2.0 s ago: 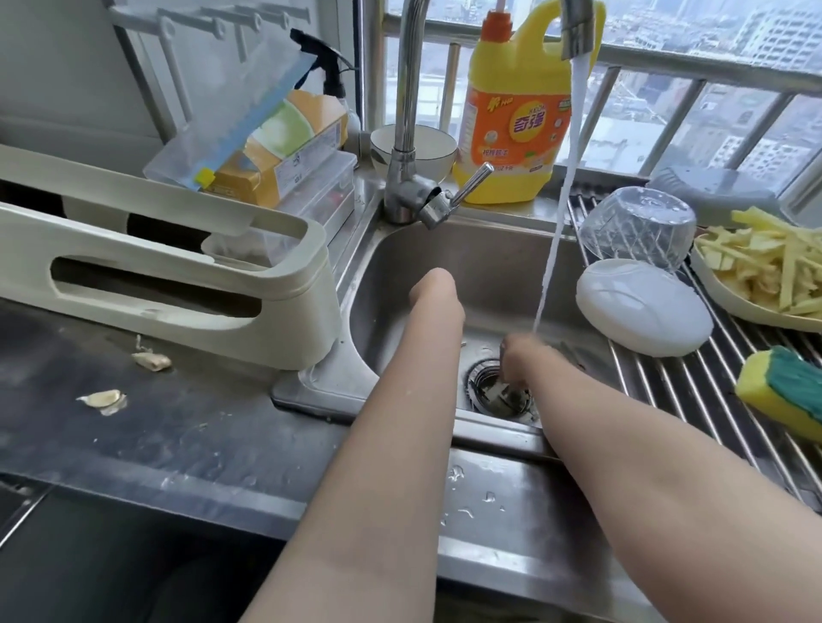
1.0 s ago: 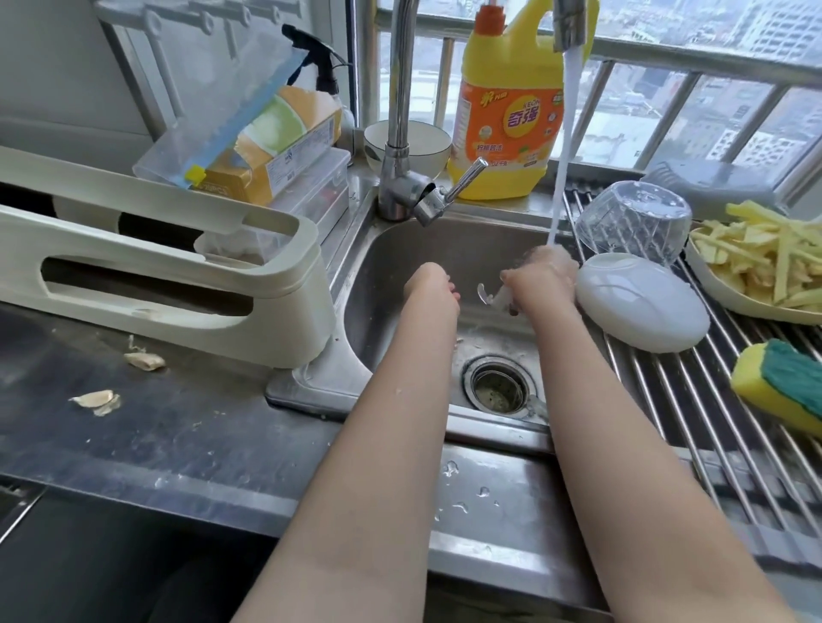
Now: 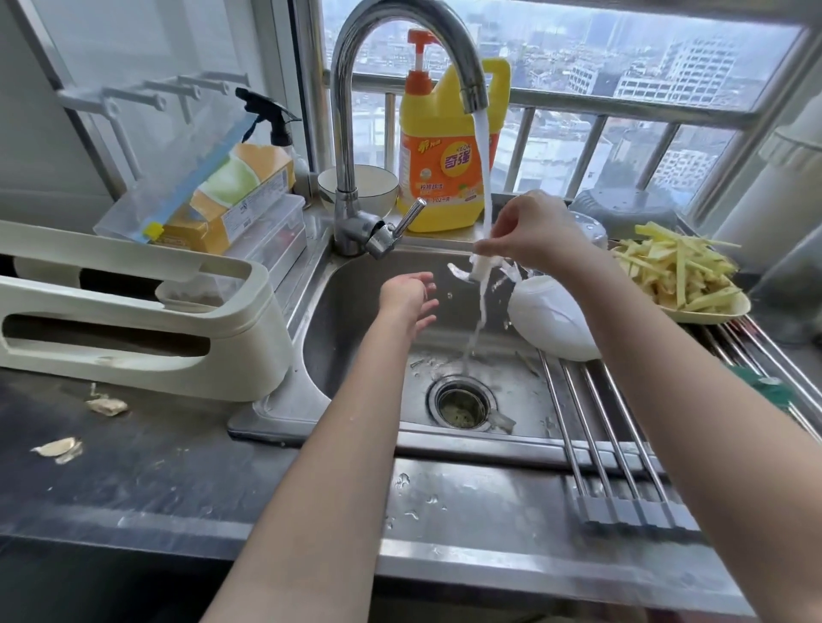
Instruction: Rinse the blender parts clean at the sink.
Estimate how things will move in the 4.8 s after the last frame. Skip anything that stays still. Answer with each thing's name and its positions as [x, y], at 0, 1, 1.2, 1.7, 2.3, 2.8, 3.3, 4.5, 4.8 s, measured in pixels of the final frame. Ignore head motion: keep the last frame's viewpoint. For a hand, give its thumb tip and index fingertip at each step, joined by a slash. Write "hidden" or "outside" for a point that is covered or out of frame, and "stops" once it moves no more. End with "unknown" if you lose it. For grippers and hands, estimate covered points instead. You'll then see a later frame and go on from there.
white chopper blade: [482, 268] [474, 275] [476, 269] [617, 383] [643, 424] [617, 411] stops
clear plastic chopper bowl: [588, 234] [588, 234] [588, 234] [588, 234] [588, 234] [588, 234] hidden [414, 295] [404, 307]
chrome faucet lever: [408, 217] [398, 195] stops
left hand: [416, 305]/[437, 279] [359, 185]/[391, 191] [389, 205]/[424, 206] [501, 318]/[525, 314] [505, 352]/[527, 348] [421, 355]/[412, 311] [392, 344]/[401, 340] [391, 269]/[410, 297] [368, 266]/[396, 318]
right hand: [472, 248]/[492, 247] [483, 259]/[479, 255] [489, 255]/[473, 246] [584, 346]/[581, 338] [586, 374]/[579, 362] [451, 335]/[428, 283] [518, 231]/[547, 168] [456, 237]/[477, 248] [502, 348]/[511, 266]

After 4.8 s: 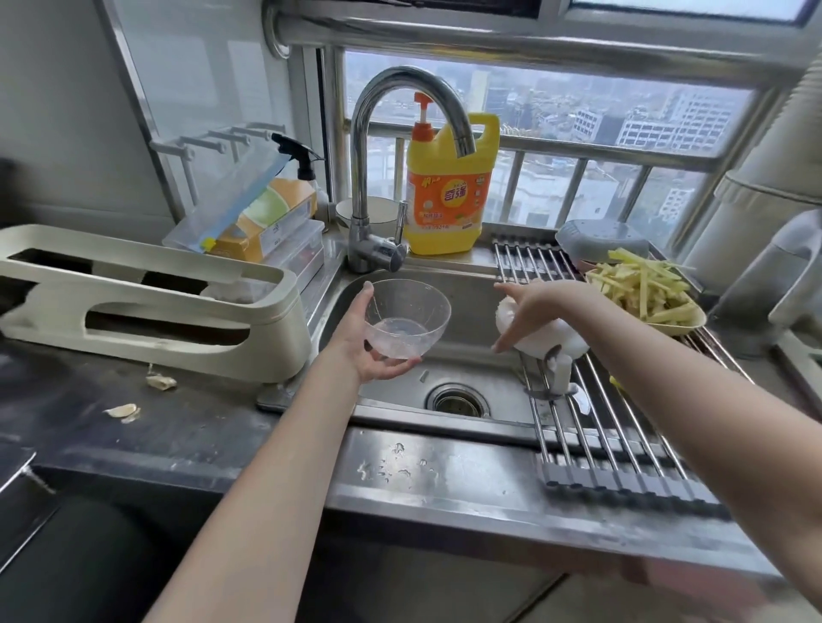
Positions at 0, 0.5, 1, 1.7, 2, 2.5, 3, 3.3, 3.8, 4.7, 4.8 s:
white chopper blade: [560, 379] [560, 379] [560, 379] [459, 292] [419, 327] [417, 331] [410, 329] [415, 327] hidden hidden hidden
clear plastic chopper bowl: [406, 319] [401, 320] [399, 319] [412, 323] [409, 319] [414, 327] [410, 325] [412, 318] [399, 334] [397, 337] [397, 340]
round white chopper lid: [539, 326] [509, 267] [543, 322] [548, 323] [548, 323] [548, 323] [548, 323] [541, 317] [416, 306] [405, 307] [401, 310]
left hand: [375, 278]/[398, 326] [368, 279]/[408, 324] [372, 280]/[407, 323] [382, 283]/[409, 321] [379, 281]/[419, 312] [393, 282]/[427, 320] [359, 293]/[408, 323] [381, 299]/[407, 311] [373, 277]/[416, 293] [380, 265]/[428, 291] [389, 268]/[430, 298]
right hand: [488, 350]/[498, 283] [462, 266]/[486, 213] [490, 322]/[507, 285] [451, 282]/[458, 274] [418, 314]/[411, 307] [405, 275]/[448, 313] [473, 318]/[496, 282] [480, 302]/[500, 278] [373, 323]/[366, 263] [375, 340]/[345, 276] [375, 345]/[343, 283]

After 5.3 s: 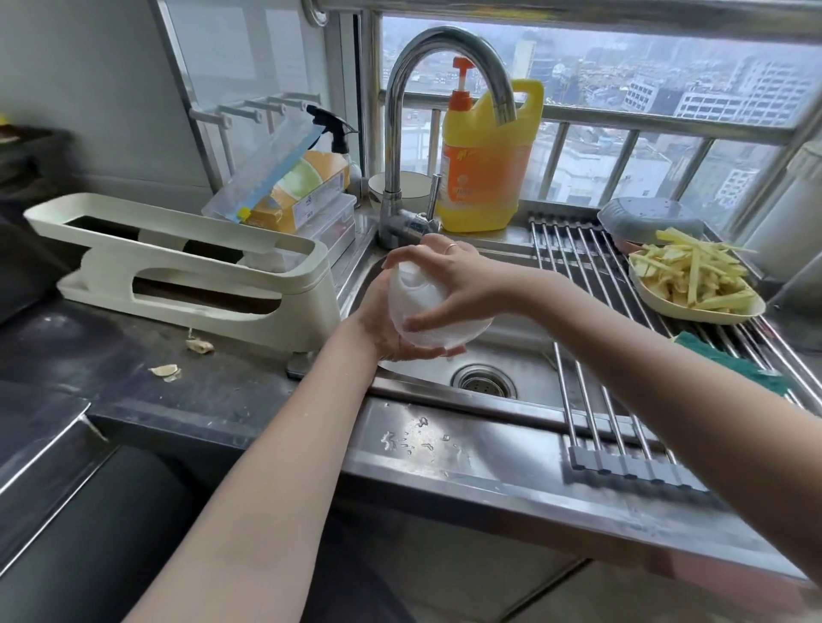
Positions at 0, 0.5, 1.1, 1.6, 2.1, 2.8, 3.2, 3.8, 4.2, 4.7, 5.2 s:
clear plastic chopper bowl: [434, 326] [431, 319] [427, 315] [428, 316] [433, 291] [426, 307] [427, 312] [444, 287] [450, 293] [463, 315] [453, 292]
round white chopper lid: [435, 295] [432, 286] [424, 281] [428, 282] [443, 245] [424, 277] [422, 281] [445, 267] [448, 278] [452, 295] [456, 261]
left hand: [430, 261]/[467, 288] [415, 256]/[454, 281] [410, 246]/[444, 275] [412, 254]/[454, 276] [426, 241]/[470, 276] [405, 241]/[450, 268] [410, 239]/[452, 263] [408, 231]/[446, 255] [383, 243]/[432, 266] [390, 253]/[405, 277] [420, 247]/[447, 285]
right hand: [405, 327]/[383, 261] [393, 301]/[388, 242] [394, 303]/[366, 254] [383, 282]/[389, 249] [407, 263]/[382, 212] [376, 278]/[378, 239] [387, 293]/[375, 251] [463, 271]/[446, 284] [454, 279]/[440, 273] [440, 294]/[469, 259] [484, 246]/[462, 278]

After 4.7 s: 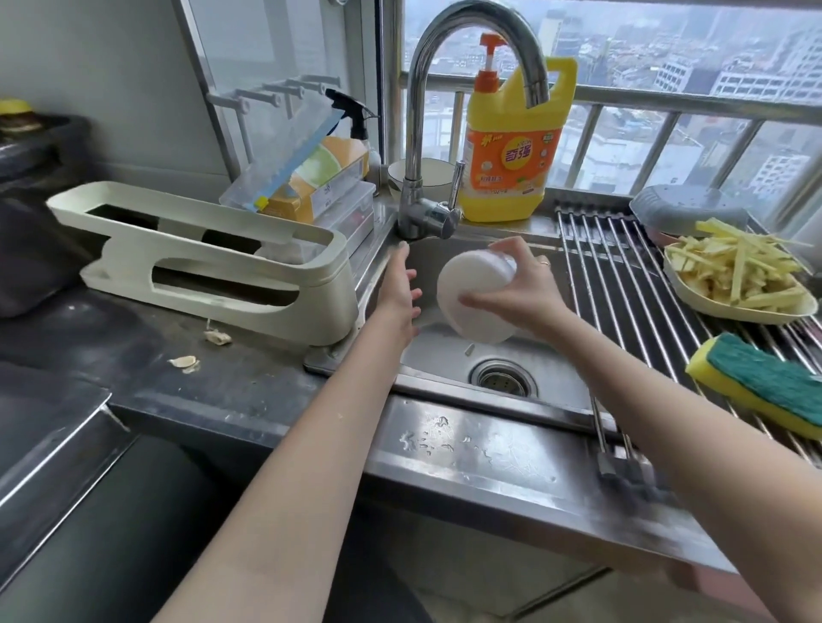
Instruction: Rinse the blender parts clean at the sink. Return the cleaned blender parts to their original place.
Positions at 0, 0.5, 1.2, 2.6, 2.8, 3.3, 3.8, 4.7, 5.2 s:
clear plastic chopper bowl: [484, 311] [474, 287] [227, 248] hidden hidden hidden hidden hidden hidden
round white chopper lid: [474, 290] [477, 255] [198, 179] hidden hidden hidden hidden hidden hidden
left hand: [409, 246]/[424, 271] [441, 240]/[468, 280] [129, 129]/[172, 151] unknown
right hand: [460, 289]/[492, 253] [508, 240]/[484, 273] [277, 134]/[253, 152] unknown

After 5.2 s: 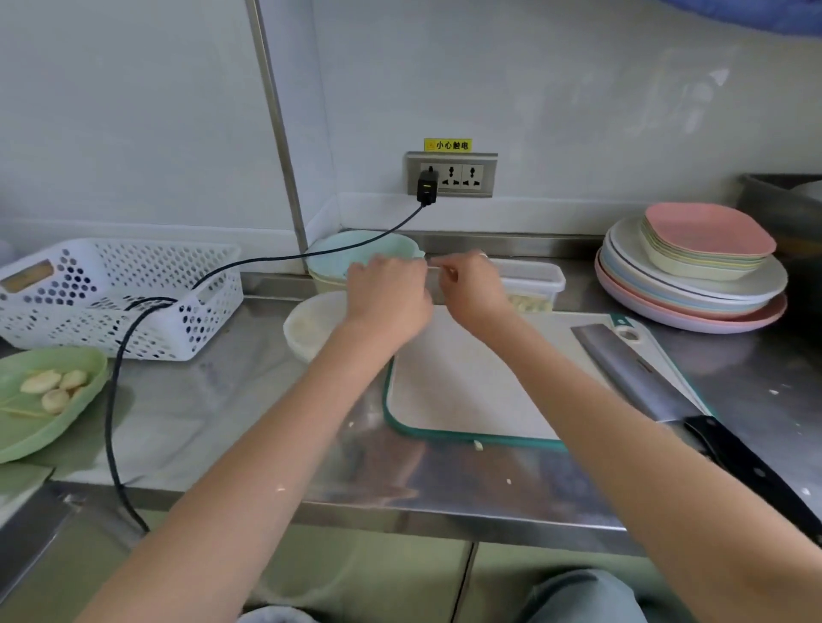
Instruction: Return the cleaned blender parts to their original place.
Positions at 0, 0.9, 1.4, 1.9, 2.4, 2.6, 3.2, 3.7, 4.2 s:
clear plastic chopper bowl: [339, 365] [339, 365] [412, 254] [356, 258] hidden hidden hidden hidden hidden
round white chopper lid: [317, 326] [317, 326] [413, 222] [357, 241] [365, 249] stops
white plastic spoon: [433, 266] [395, 266] hidden hidden hidden hidden hidden hidden hidden
black power cable: [226, 267] [226, 267] [241, 237] [243, 193] [230, 247] stops
green plate with garlic cloves: [39, 399] [39, 399] [39, 399] [39, 399] [39, 399] [39, 399] outside outside [29, 257]
left hand: [412, 281]/[414, 271] [328, 301]/[323, 309] [306, 254]/[301, 252] [295, 219]/[289, 181] [341, 248]/[331, 242] [326, 258]/[329, 245] outside outside [7, 264]/[12, 277]
right hand: [452, 273]/[433, 276] [330, 394]/[357, 294] [395, 243]/[432, 201] [338, 256]/[369, 218] [395, 244]/[388, 233] [359, 266]/[344, 266] [29, 444]/[14, 419] outside [112, 266]/[104, 274]

